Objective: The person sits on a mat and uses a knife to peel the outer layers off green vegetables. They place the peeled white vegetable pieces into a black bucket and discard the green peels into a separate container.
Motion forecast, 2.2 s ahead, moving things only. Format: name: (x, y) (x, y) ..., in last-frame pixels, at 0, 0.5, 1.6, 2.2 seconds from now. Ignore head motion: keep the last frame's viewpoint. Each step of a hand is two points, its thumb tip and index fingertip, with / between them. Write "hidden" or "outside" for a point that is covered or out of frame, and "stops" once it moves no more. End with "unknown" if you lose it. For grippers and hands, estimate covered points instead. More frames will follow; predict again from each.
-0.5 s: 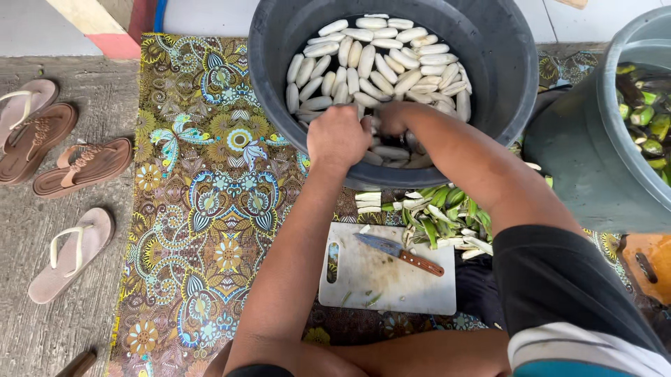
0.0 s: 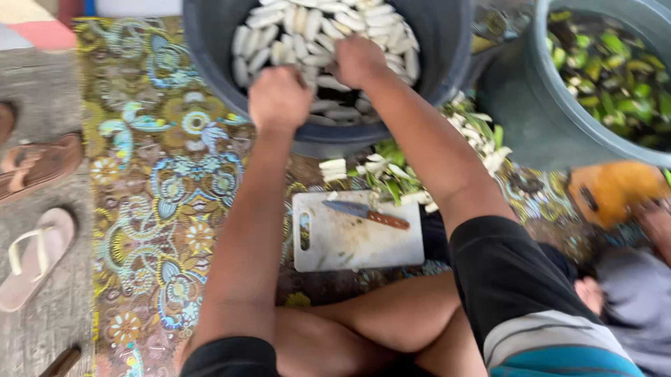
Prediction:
left hand: (302, 84)/(299, 85) (267, 64)/(264, 71) (326, 113)/(307, 120) (333, 97)/(311, 103)
right hand: (329, 66)/(341, 54) (364, 183)/(361, 194) (541, 20)/(546, 28) (522, 58)/(526, 68)

